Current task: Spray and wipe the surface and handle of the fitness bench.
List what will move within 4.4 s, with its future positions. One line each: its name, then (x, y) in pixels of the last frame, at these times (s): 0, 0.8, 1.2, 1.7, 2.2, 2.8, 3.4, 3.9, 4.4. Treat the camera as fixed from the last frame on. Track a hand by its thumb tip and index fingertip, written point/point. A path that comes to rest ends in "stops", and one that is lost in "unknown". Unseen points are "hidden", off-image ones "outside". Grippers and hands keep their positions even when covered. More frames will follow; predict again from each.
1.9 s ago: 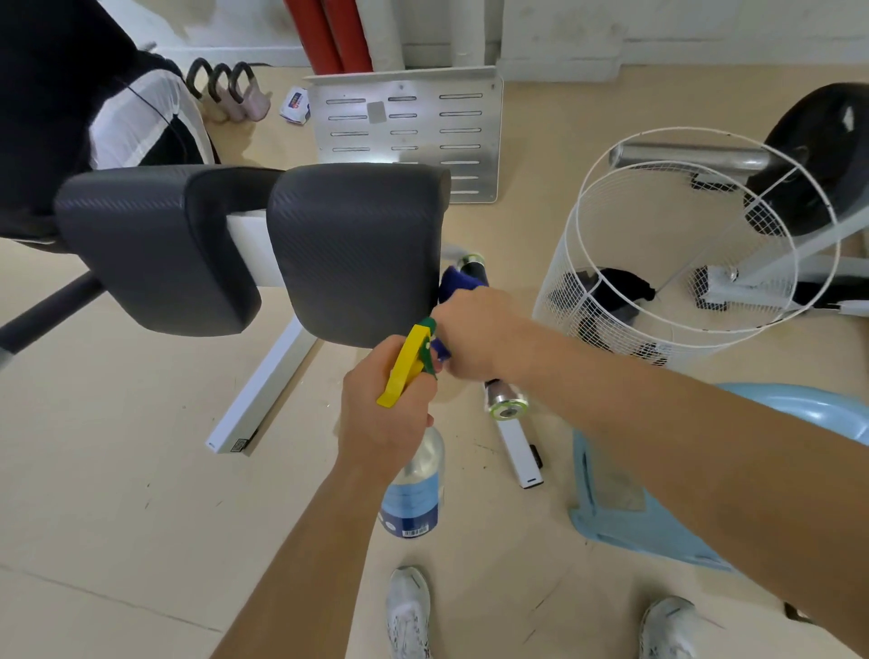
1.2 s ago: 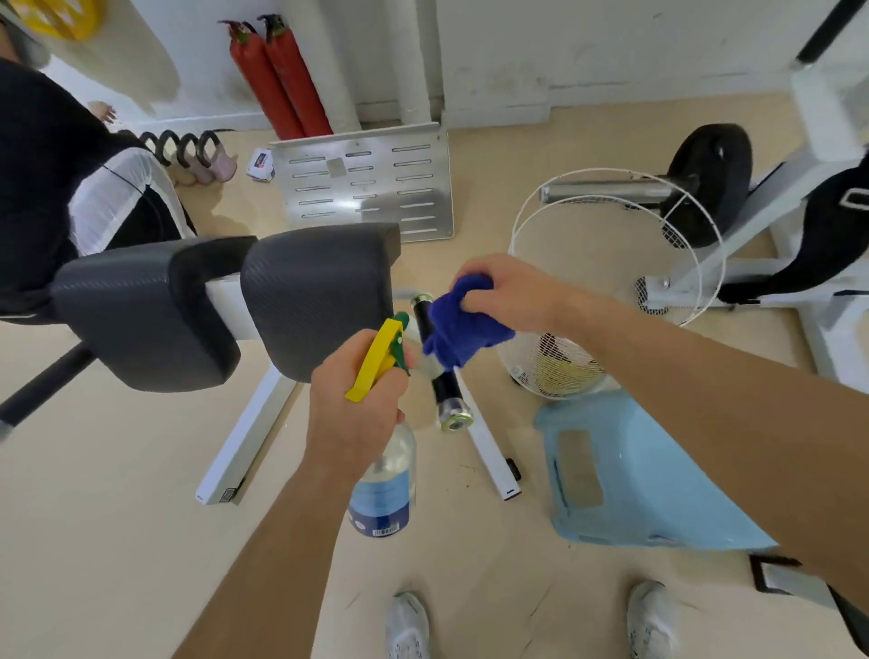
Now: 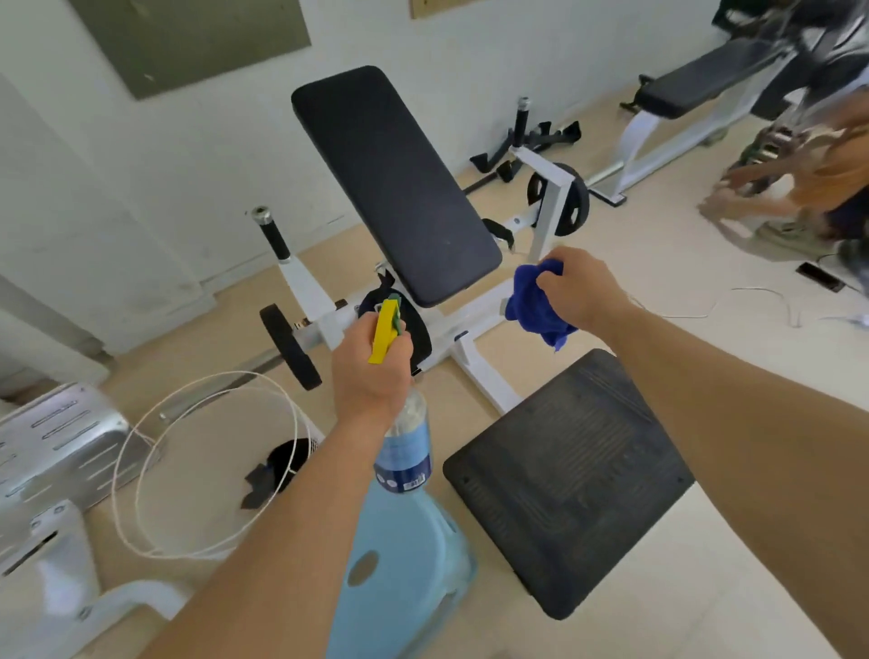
spray bottle with yellow and green trigger: (398, 414) (368, 275) (357, 213) (377, 149) (380, 138) (359, 144) (343, 139) (336, 135) (364, 133)
blue cleaning cloth: (538, 304) (459, 212) (443, 145) (416, 88) (389, 66) (360, 59) (338, 98) (356, 151) (404, 159)
left hand: (400, 336)/(407, 337) (366, 224)/(371, 233) (354, 165)/(358, 177) (370, 118)/(371, 123) (363, 112)/(365, 113) (349, 120)/(348, 126) (333, 119)/(336, 114) (326, 115)/(329, 110) (355, 114)/(359, 110)
right hand: (548, 275)/(536, 273) (461, 189)/(457, 190) (443, 122)/(440, 125) (420, 72)/(414, 73) (393, 51)/(386, 50) (363, 51)/(360, 52) (344, 118)/(328, 104) (372, 164)/(352, 161) (417, 178)/(395, 167)

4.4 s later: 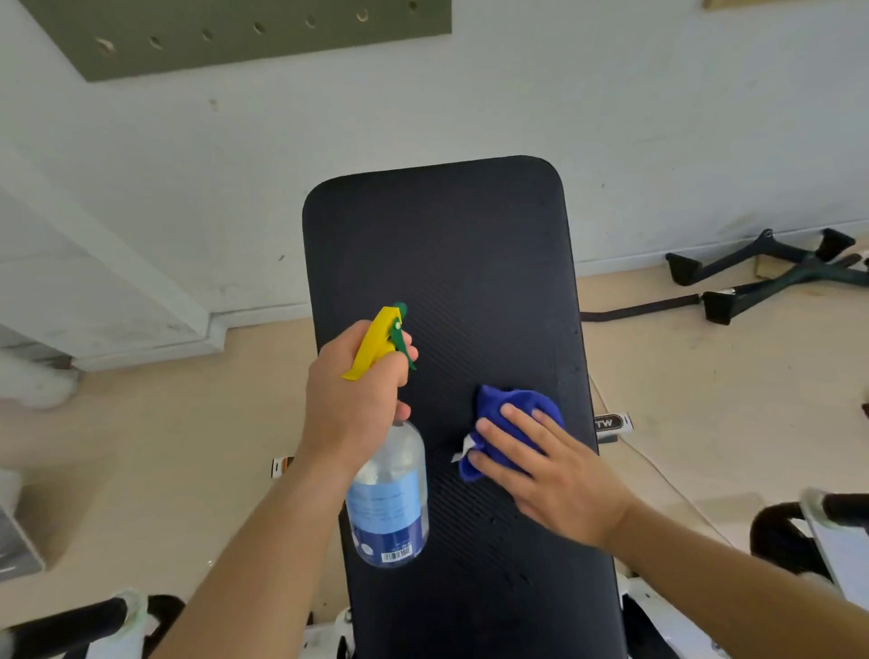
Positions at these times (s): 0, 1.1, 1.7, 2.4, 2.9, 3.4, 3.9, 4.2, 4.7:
spray bottle with yellow and green trigger: (386, 455) (485, 526) (472, 599) (427, 600) (374, 652) outside outside outside outside
blue cleaning cloth: (511, 424) (551, 319) (580, 272) (505, 428) (448, 323) (371, 413) (415, 597) (503, 384) (607, 382)
left hand: (395, 368)/(417, 349) (489, 439)/(507, 423) (471, 489)/(484, 488) (425, 510)/(447, 481) (364, 543)/(385, 520) (298, 635)/(316, 613) (312, 629)/(338, 602) (410, 622)/(425, 604) (550, 614)/(554, 612)
right hand: (516, 493)/(474, 448) (533, 373)/(517, 334) (583, 298)/(573, 260) (515, 507)/(478, 463) (435, 376)/(415, 336) (392, 460)/(353, 429) (441, 647)/(389, 629) (496, 420)/(483, 387) (626, 415)/(604, 381)

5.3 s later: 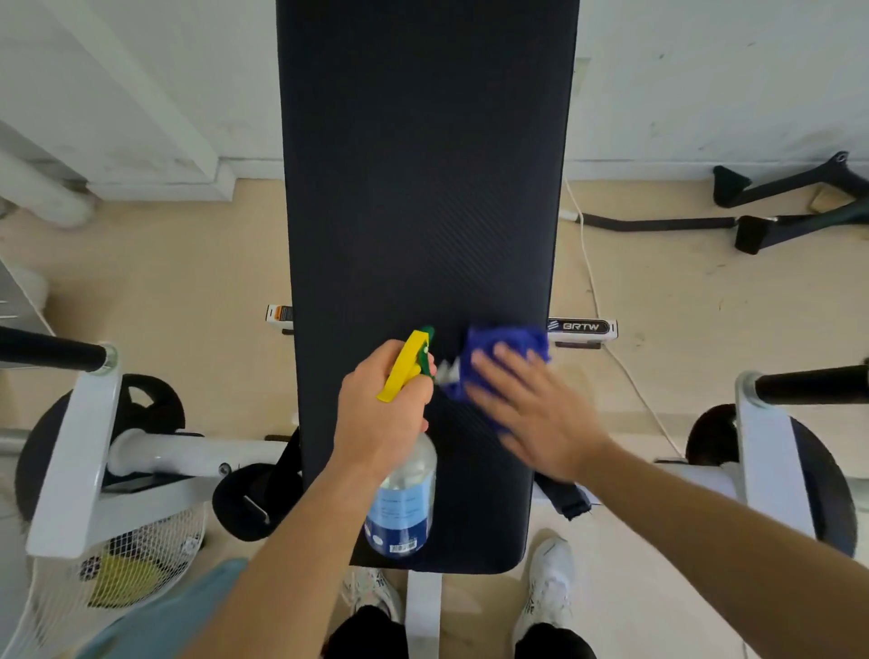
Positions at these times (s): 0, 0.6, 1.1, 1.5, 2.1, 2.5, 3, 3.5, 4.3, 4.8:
spray bottle with yellow and green trigger: (405, 459) (345, 508) (318, 539) (273, 609) (266, 616) (230, 603) (211, 652) (326, 626) (455, 600) (418, 626)
blue cleaning cloth: (500, 360) (436, 431) (396, 332) (374, 329) (327, 301) (373, 465) (336, 524) (463, 332) (533, 272) (496, 440)
left hand: (420, 386)/(436, 377) (365, 425)/(378, 419) (329, 449)/(340, 446) (286, 514)/(295, 511) (288, 519)/(289, 531) (245, 505)/(259, 500) (224, 555)/(240, 541) (353, 526)/(358, 523) (484, 507)/(481, 509) (450, 531)/(452, 526)
right hand: (502, 431)/(471, 379) (460, 478)/(415, 446) (406, 387)/(376, 340) (406, 361)/(369, 322) (330, 343)/(306, 297) (407, 472)/(364, 458) (364, 557)/(317, 540) (479, 369)/(460, 324) (550, 310)/(534, 265) (507, 493)/(484, 454)

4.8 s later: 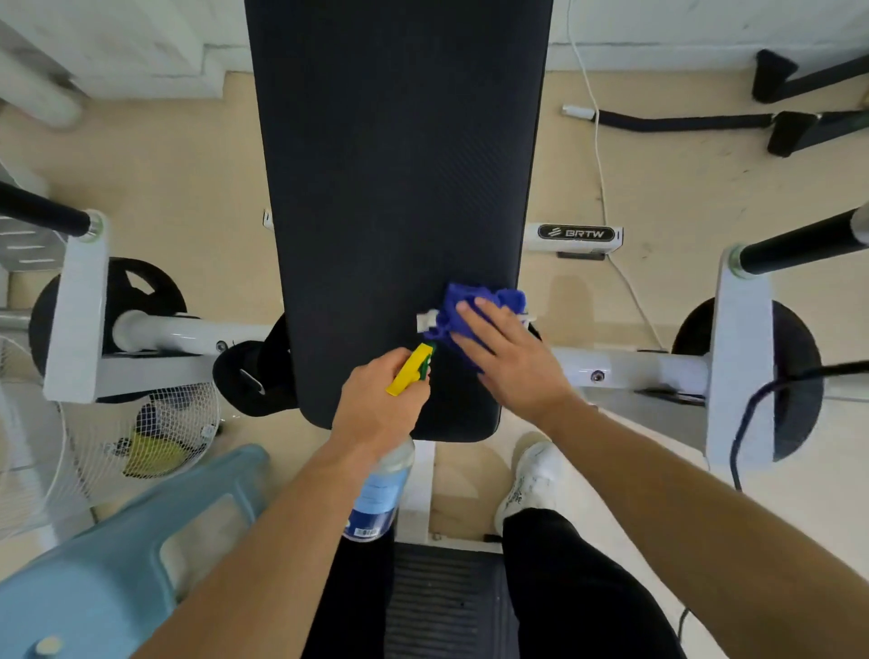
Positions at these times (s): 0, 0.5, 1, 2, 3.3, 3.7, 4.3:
spray bottle with yellow and green trigger: (387, 459) (387, 462) (371, 532) (441, 542) (344, 545) (392, 550) (439, 541)
blue cleaning cloth: (475, 317) (476, 283) (471, 336) (329, 292) (416, 410) (331, 339) (432, 318)
left hand: (420, 384)/(424, 383) (430, 390)/(432, 392) (408, 457)/(408, 464) (399, 493)/(405, 474) (311, 495)/(315, 470) (361, 489)/(372, 466) (415, 467)/(430, 456)
right hand: (483, 366)/(462, 330) (489, 324)/(473, 279) (496, 353)/(462, 320) (331, 308)/(301, 274) (458, 427)/(430, 434) (361, 372)/(320, 360) (448, 362)/(406, 337)

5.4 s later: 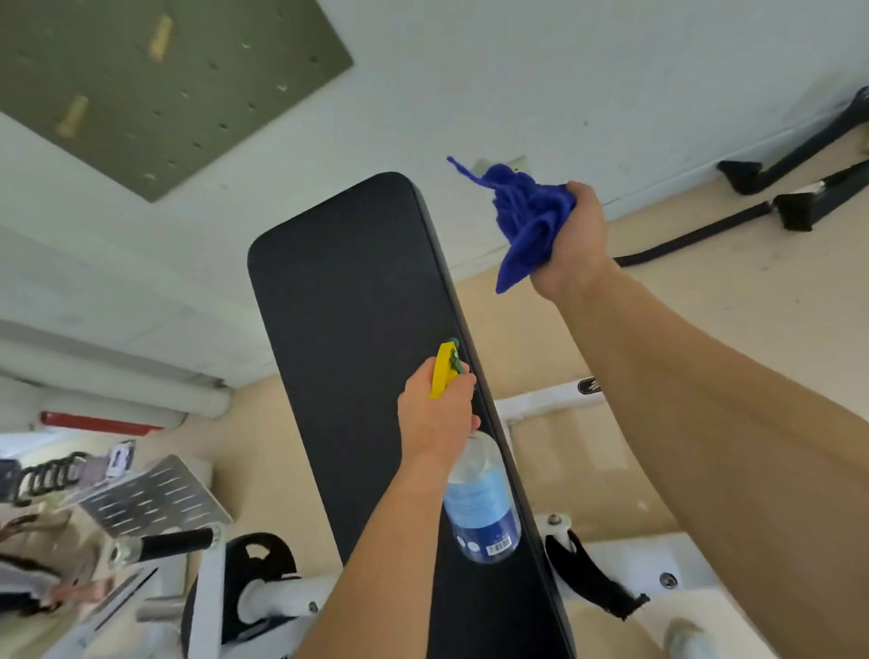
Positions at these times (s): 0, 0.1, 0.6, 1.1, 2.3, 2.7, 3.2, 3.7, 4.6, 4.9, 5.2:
spray bottle with yellow and green trigger: (474, 465) (471, 446) (442, 365) (401, 377) (418, 515) (486, 581) (454, 599) (449, 649) outside outside outside
blue cleaning cloth: (527, 221) (529, 219) (495, 184) (448, 304) (471, 375) (588, 471) (504, 468) (519, 521) outside outside (564, 647)
left hand: (458, 387)/(470, 380) (454, 365)/(465, 361) (427, 279)/(434, 283) (384, 299)/(398, 287) (424, 426)/(432, 428) (487, 482)/(489, 492) (454, 504)/(461, 507) (463, 546)/(467, 553) outside outside outside
right hand: (559, 193)/(524, 193) (563, 177)/(523, 184) (504, 168)/(513, 170) (437, 319)/(454, 285) (463, 389)/(482, 359) (581, 466)/(573, 452) (498, 490)/(512, 458) (512, 543)/(531, 505) outside outside outside/(564, 639)

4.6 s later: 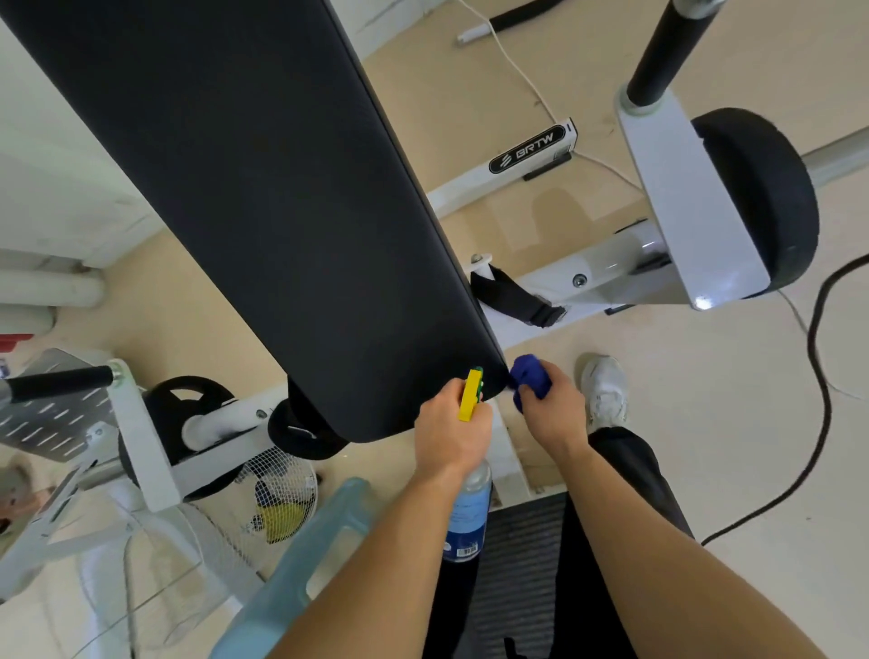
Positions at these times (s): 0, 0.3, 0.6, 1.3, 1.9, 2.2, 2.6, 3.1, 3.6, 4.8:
spray bottle with yellow and green trigger: (467, 484) (480, 499) (448, 485) (441, 362) (539, 264) (529, 263) (510, 245) (525, 245) (536, 216) (337, 212)
blue cleaning cloth: (527, 376) (561, 364) (497, 361) (531, 244) (846, 11) (671, 67) (660, 63) (670, 49) (735, 25) outside
left hand: (480, 401)/(477, 414) (499, 417)/(495, 429) (461, 408)/(456, 420) (458, 291)/(462, 297) (586, 163)/(568, 185) (562, 173)/(550, 190) (539, 158)/(528, 174) (560, 160)/(545, 179) (590, 103)/(585, 130) (326, 115)/(342, 108)
right hand: (528, 392)/(528, 368) (557, 367)/(559, 352) (489, 376)/(497, 357) (565, 236)/(559, 214) (822, 70)/outside (615, 88)/(706, 19) (629, 57)/(704, 13) (629, 35)/(678, 26) outside/(699, 0) outside

